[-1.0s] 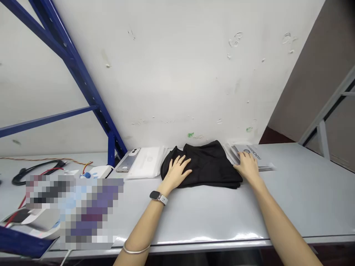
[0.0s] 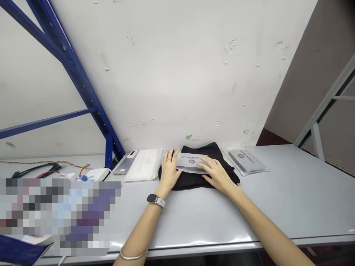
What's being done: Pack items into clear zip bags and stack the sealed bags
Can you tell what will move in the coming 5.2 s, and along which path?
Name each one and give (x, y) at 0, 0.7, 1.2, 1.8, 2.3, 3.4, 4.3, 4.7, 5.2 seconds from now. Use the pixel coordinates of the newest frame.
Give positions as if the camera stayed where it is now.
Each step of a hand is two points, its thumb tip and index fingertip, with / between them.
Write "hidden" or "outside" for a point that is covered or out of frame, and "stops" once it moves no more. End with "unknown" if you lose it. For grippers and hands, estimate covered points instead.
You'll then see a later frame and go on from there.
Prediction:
left hand: (180, 166)/(180, 149) (195, 173)/(198, 170) (185, 165)/(186, 169) (176, 167)/(178, 170) (175, 168)/(173, 170) (173, 171)/(170, 172) (183, 166)/(184, 171) (201, 175)/(202, 180) (180, 161)/(180, 169)
right hand: (207, 171)/(199, 163) (204, 173)/(200, 175) (209, 167)/(209, 173) (215, 167)/(213, 171) (213, 169)/(215, 174) (216, 172)/(217, 176) (205, 172)/(199, 171) (207, 173)/(205, 175) (211, 166)/(204, 166)

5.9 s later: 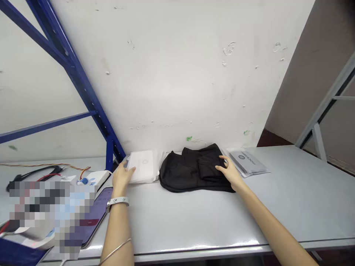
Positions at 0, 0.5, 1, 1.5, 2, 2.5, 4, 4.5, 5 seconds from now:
black fabric balaclava: (210, 167) (210, 166) (192, 162) (191, 162) (189, 164) (191, 164) (197, 168) stops
left hand: (134, 167)/(128, 163) (153, 160)/(154, 153) (171, 158)/(173, 153) (178, 159)/(180, 157) (159, 158)/(161, 156) (162, 159)/(164, 157) (172, 167)/(175, 164) (190, 176)/(187, 163) (189, 173)/(188, 162)
right hand: (217, 166)/(218, 156) (218, 166)/(217, 157) (197, 166)/(190, 160) (188, 164)/(185, 151) (213, 162)/(209, 157) (215, 158)/(216, 157) (227, 167)/(222, 161) (202, 173)/(200, 164) (240, 165)/(237, 159)

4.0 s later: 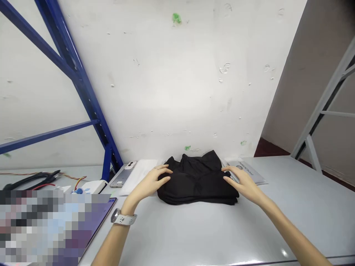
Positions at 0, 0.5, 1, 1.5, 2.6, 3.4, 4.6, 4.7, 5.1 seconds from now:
frosted ROCKBROS zip bag: (247, 172) (247, 172) (246, 171) (201, 160) (180, 174) (195, 170) (194, 184) (195, 184) (175, 179)
left hand: (171, 178)/(174, 174) (189, 187)/(185, 173) (188, 184)/(187, 172) (182, 176)/(176, 158) (198, 189)/(199, 190) (176, 176)/(175, 178) (179, 170)/(183, 175) (180, 170)/(184, 177) (164, 166)/(165, 171)
right hand: (225, 178)/(221, 172) (201, 184)/(199, 174) (238, 176)/(235, 170) (215, 174)/(208, 165) (202, 186)/(204, 194) (216, 175)/(215, 178) (212, 178)/(201, 173) (212, 177)/(201, 174) (214, 174)/(210, 171)

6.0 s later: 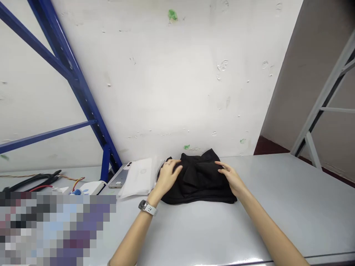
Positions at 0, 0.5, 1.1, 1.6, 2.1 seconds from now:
black fabric balaclava: (200, 174) (200, 173) (195, 175) (196, 173) (195, 148)
left hand: (181, 166)/(181, 162) (174, 168)/(177, 161) (166, 170)/(165, 172) (168, 164)/(166, 165) (157, 157)/(158, 158)
right hand: (218, 170)/(215, 162) (229, 170)/(223, 159) (224, 171)/(223, 169) (224, 159)/(223, 156) (234, 153)/(235, 151)

